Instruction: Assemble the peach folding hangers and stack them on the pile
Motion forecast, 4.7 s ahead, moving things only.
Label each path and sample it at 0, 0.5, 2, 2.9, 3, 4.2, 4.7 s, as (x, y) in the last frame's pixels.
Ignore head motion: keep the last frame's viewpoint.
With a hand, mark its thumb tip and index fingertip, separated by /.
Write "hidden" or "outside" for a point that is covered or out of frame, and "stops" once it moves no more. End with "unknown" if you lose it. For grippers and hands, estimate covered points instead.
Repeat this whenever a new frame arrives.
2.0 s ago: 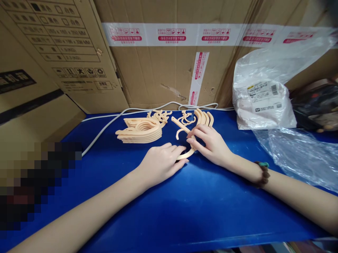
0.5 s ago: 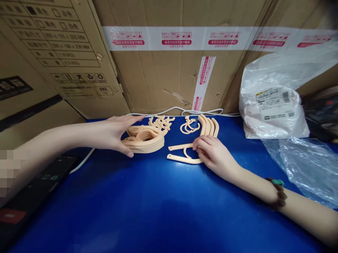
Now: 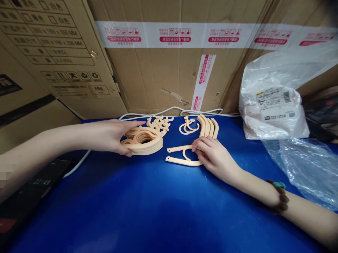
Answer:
left hand: (131, 151)/(144, 121) (126, 147)/(144, 123) (150, 145)/(160, 116) (156, 142)/(160, 114) (158, 129)/(159, 111) (166, 125)/(160, 125) (168, 121)/(162, 123)
right hand: (200, 151)/(194, 154) (199, 151)/(193, 153) (195, 152)/(190, 151) (195, 152)/(190, 150) (195, 152)/(191, 150) (190, 172)/(192, 175) (190, 172)/(193, 176)

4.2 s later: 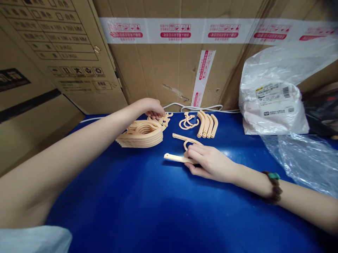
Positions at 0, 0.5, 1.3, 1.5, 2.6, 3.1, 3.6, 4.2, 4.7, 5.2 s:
peach folding hanger body with hook: (188, 149) (188, 149) (194, 149) (196, 149) (196, 148) (195, 148) (199, 147) (202, 145) (202, 142) (202, 141)
peach hanger extension arm: hidden hidden (189, 102) (183, 141) (185, 148) (175, 150) (176, 158) (177, 156) (179, 151) (176, 154)
left hand: (166, 120)/(160, 120) (168, 117)/(162, 118) (190, 112)/(185, 126) (183, 141)/(177, 160) (175, 153)/(183, 155) (180, 157)/(178, 151) (177, 161)/(172, 167) (177, 158)/(175, 164) (178, 151)/(174, 159) (177, 155)/(173, 160)
right hand: (188, 163)/(190, 167) (188, 164)/(190, 168) (194, 165)/(196, 167) (196, 166)/(199, 170) (193, 163)/(200, 164) (192, 165)/(194, 166) (197, 162)/(196, 161) (196, 162)/(196, 158) (194, 159)/(189, 151) (194, 158)/(189, 150)

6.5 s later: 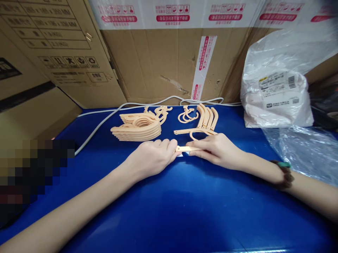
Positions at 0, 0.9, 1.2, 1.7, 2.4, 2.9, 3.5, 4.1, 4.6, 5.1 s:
peach hanger extension arm: (176, 150) (172, 153) (172, 154) (172, 154) (171, 160) (173, 158) (172, 157) (170, 152) (157, 151) (144, 149)
left hand: (180, 151)/(168, 152) (177, 155)/(169, 157) (177, 155)/(168, 158) (177, 155)/(168, 158) (173, 161)/(167, 165) (175, 160)/(169, 164) (174, 156)/(171, 158) (170, 153)/(167, 156) (171, 152)/(171, 152) (170, 163)/(171, 165)
right hand: (191, 154)/(183, 148) (191, 155)/(185, 149) (191, 157)/(184, 150) (191, 156)/(185, 150) (190, 158)/(185, 152) (191, 157)/(184, 151) (190, 156)/(186, 149) (199, 138)/(197, 139) (200, 134)/(196, 135) (197, 137)/(195, 138)

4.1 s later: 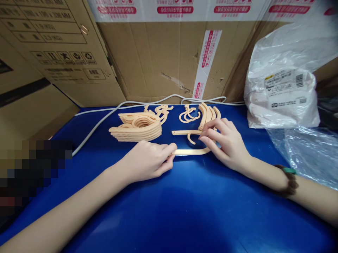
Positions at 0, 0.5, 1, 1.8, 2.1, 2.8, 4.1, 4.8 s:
peach folding hanger body with hook: (194, 141) (195, 138) (195, 144) (199, 139) (200, 138) (202, 136) (191, 154) (179, 163)
peach hanger extension arm: (171, 154) (158, 152) (144, 150) (176, 136) (180, 135) (185, 145) (181, 144) (178, 147)
left hand: (171, 155)/(168, 158) (172, 154)/(172, 153) (171, 166)/(173, 167) (168, 150)/(175, 153) (170, 151)/(176, 151) (178, 157)/(174, 151) (176, 151)/(175, 148) (175, 153)/(175, 151)
right hand: (201, 139)/(199, 140) (203, 135)/(198, 135) (199, 138)/(197, 138) (204, 133)/(200, 133) (204, 133)/(199, 133) (204, 133)/(200, 129) (196, 158)/(195, 155) (194, 170)/(186, 165)

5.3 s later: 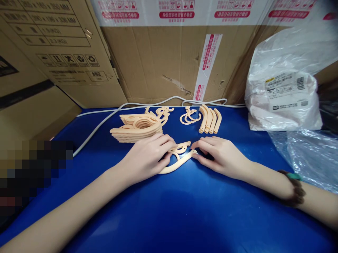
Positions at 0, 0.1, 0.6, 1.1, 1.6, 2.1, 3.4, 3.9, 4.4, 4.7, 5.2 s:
peach folding hanger body with hook: (175, 157) (172, 156) (172, 152) (173, 152) (174, 149) (174, 150) (175, 149) (174, 149) (170, 151) stops
peach hanger extension arm: (180, 149) (179, 147) (179, 141) stops
peach hanger extension arm: hidden hidden hidden hidden hidden hidden hidden hidden (141, 110) (142, 110) (152, 91)
left hand: (170, 152)/(175, 150) (171, 149)/(173, 148) (170, 144)/(170, 144) (169, 145)/(173, 143) (179, 158)/(183, 157) (179, 159)/(182, 158) (180, 159)/(182, 158) (180, 160)/(181, 159) (143, 144)/(140, 96) (126, 141)/(132, 99) (126, 138)/(141, 115)
right hand: (194, 156)/(193, 152) (193, 161)/(195, 158) (192, 164)/(195, 161) (170, 110)/(171, 107) (161, 113)/(158, 110) (157, 111)/(159, 114) (151, 113)/(147, 113) (147, 115)/(142, 115) (145, 113)/(147, 113) (146, 113)/(147, 113) (155, 91)/(152, 89)

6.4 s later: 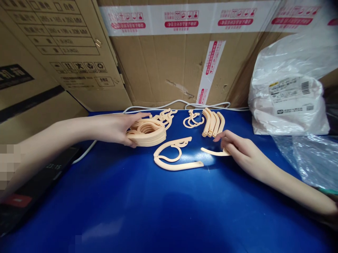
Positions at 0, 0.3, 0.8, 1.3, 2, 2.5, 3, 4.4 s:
peach hanger extension arm: (219, 153) (218, 156) (219, 159) (219, 159) (235, 149) (221, 150) (222, 155) (212, 159)
left hand: (137, 142)/(150, 115) (146, 141)/(156, 110) (154, 137)/(166, 111) (155, 139)/(167, 110) (198, 170)/(199, 158) (195, 169)/(191, 166) (197, 166)/(192, 164) (196, 165)/(193, 165)
right hand: (224, 142)/(215, 143) (221, 146)/(215, 147) (221, 147)/(215, 148) (218, 145)/(214, 148) (234, 130)/(229, 137) (213, 151)/(215, 150) (209, 156)/(226, 167) (208, 164)/(206, 167)

